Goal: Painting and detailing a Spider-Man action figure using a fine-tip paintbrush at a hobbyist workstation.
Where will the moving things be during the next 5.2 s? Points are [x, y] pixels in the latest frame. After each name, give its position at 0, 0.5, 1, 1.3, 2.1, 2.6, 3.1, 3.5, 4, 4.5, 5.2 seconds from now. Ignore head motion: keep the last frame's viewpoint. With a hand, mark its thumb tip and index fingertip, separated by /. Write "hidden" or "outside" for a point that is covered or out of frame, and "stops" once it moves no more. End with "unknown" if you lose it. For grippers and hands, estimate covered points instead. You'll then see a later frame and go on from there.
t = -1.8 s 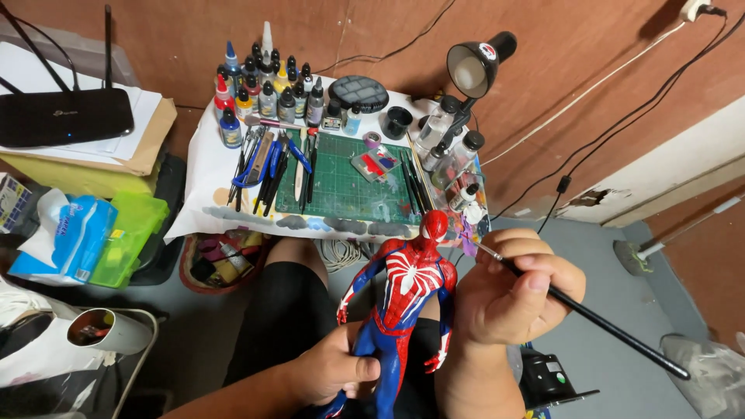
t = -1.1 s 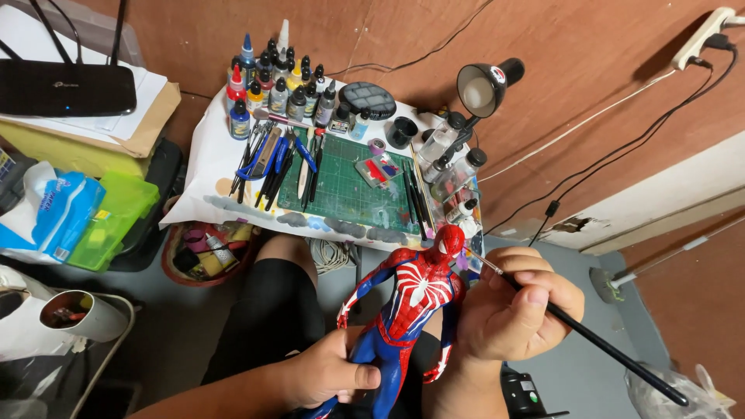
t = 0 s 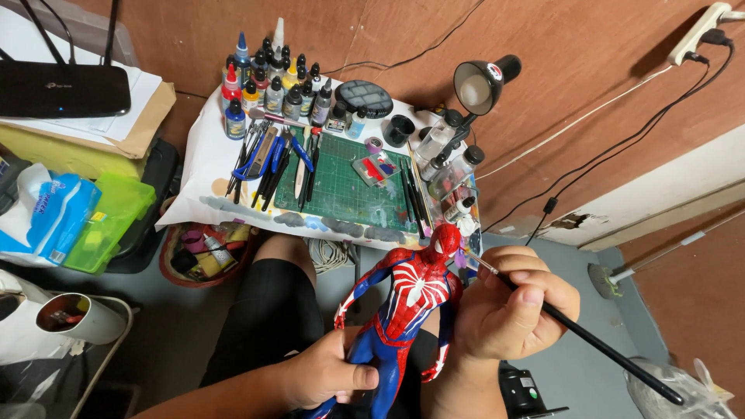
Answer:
Spider-Man action figure: [403, 317] [401, 316] [401, 317] [401, 316] [401, 316] [401, 315] [345, 190] [354, 71] [374, 87] stops
black fine-tip paintbrush: [573, 326] [571, 325] [571, 324] [571, 324] [571, 325] [578, 320] [558, 320] [491, 350] [462, 346] stops
left hand: [378, 375]/[391, 356] [378, 374]/[391, 354] [378, 376]/[386, 357] [377, 376]/[390, 356] [377, 376]/[389, 356] [377, 374]/[389, 356] [331, 244]/[334, 222] [352, 116]/[350, 105] [375, 119]/[354, 94] [370, 121]/[354, 95] [362, 120]/[358, 108]
right hand: [532, 290]/[516, 283] [526, 288]/[513, 281] [530, 288]/[517, 281] [531, 290]/[517, 283] [527, 288]/[512, 284] [542, 290]/[528, 283] [544, 299]/[533, 297] [479, 331]/[466, 332] [450, 331]/[445, 333] stops

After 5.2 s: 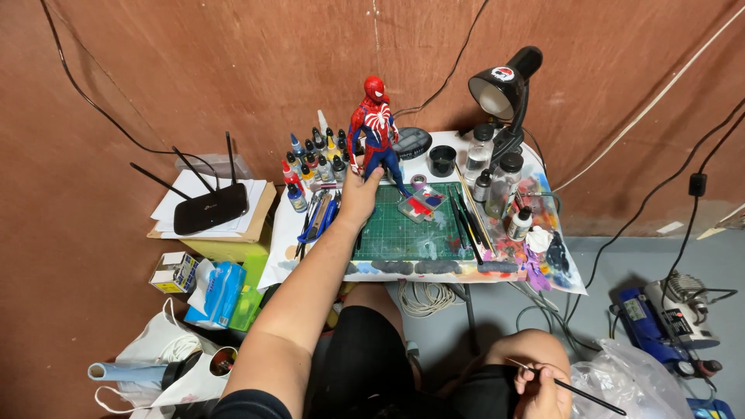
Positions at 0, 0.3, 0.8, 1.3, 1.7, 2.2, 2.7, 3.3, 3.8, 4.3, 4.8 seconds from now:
black fine-tip paintbrush: [566, 386] [565, 386] [569, 388] [540, 386] [607, 392] [668, 407] [663, 396] [510, 348] [488, 361] [494, 343] [518, 348]
crumpled white tissue: [538, 239] [538, 239] [538, 239] [538, 239] [538, 239] [542, 249] [548, 265] [483, 288] [465, 296] [454, 298] [453, 300]
left hand: [380, 169]/[376, 160] [382, 173]/[371, 158] [362, 190]/[342, 172] [281, 271]/[278, 262] [470, 310]/[480, 299] [562, 250]/[557, 253] [535, 262]/[543, 253] [465, 280]/[464, 282] [461, 292]/[456, 286] [454, 296]/[441, 281] [460, 298]/[445, 287]
right hand: [546, 368]/[538, 370] [546, 369]/[539, 370] [549, 370]/[542, 371] [526, 363]/[523, 355] [596, 362]/[602, 364] outside/[686, 418] [665, 403]/[652, 401] [505, 342]/[508, 338] [480, 347]/[481, 344] [503, 355]/[499, 355] [527, 358]/[520, 365]

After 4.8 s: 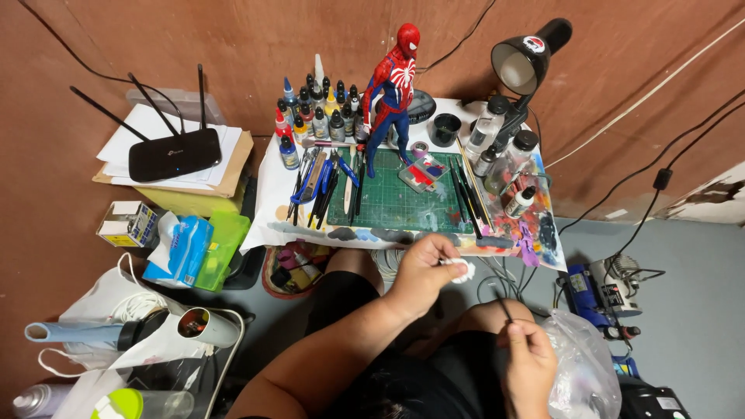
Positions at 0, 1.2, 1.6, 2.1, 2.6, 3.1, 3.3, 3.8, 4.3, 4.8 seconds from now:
Spider-Man action figure: [392, 100] [392, 100] [389, 99] [378, 91] [356, 85] [352, 94] [346, 119] [407, 192] [417, 255] [436, 297]
black fine-tip paintbrush: [508, 315] [544, 281] [515, 227] [458, 158] [458, 159] [477, 161] [538, 166] [572, 270] [631, 312] [597, 357]
crumpled white tissue: [459, 270] [486, 221] [486, 221] [486, 221] [486, 221] [486, 221] [486, 221] [486, 221] hidden hidden
left hand: [467, 269]/[454, 258] [383, 164]/[373, 146] [384, 149]/[370, 134] [378, 136]/[362, 125] [358, 133]/[341, 122] [359, 146]/[360, 155] [370, 183]/[381, 161] [409, 252]/[436, 246] [424, 311]/[451, 307] [430, 336]/[460, 337]
right hand: [515, 325]/[508, 330] [549, 291]/[552, 282] [522, 230]/[522, 223] [445, 158]/[448, 162] [441, 162]/[446, 163] [475, 157]/[475, 160] [542, 162]/[534, 159] [552, 264]/[575, 261] [620, 314]/[614, 296] [575, 352]/[571, 327]

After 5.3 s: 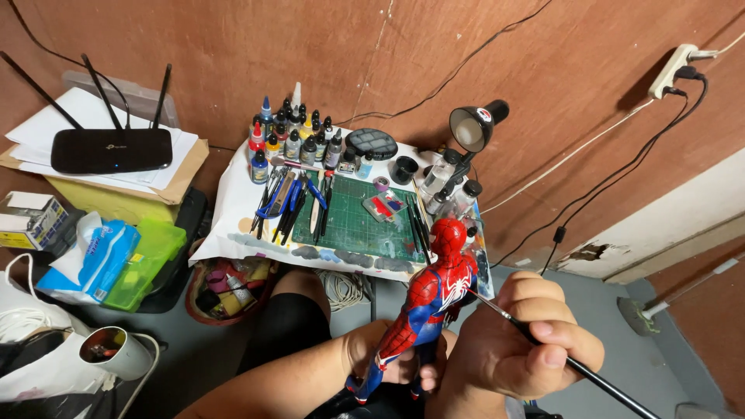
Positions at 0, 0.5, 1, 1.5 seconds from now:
right hand: [555, 349]/[539, 335] [537, 338]/[524, 325] [532, 336]/[521, 323] [528, 335]/[517, 322]

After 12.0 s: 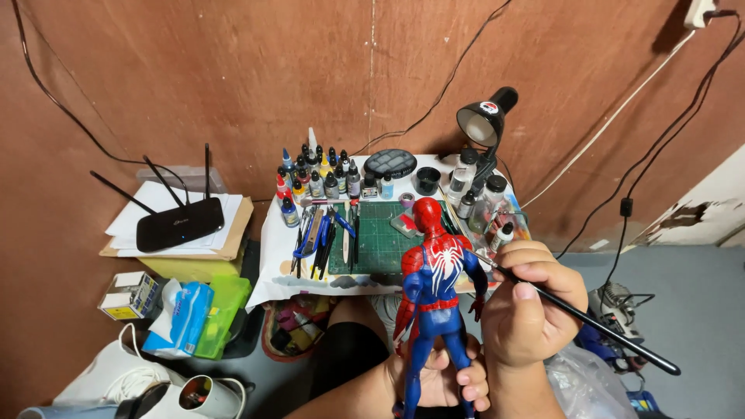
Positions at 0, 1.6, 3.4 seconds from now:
right hand: [522, 286]/[519, 275] [506, 283]/[505, 273] [521, 292]/[518, 282]

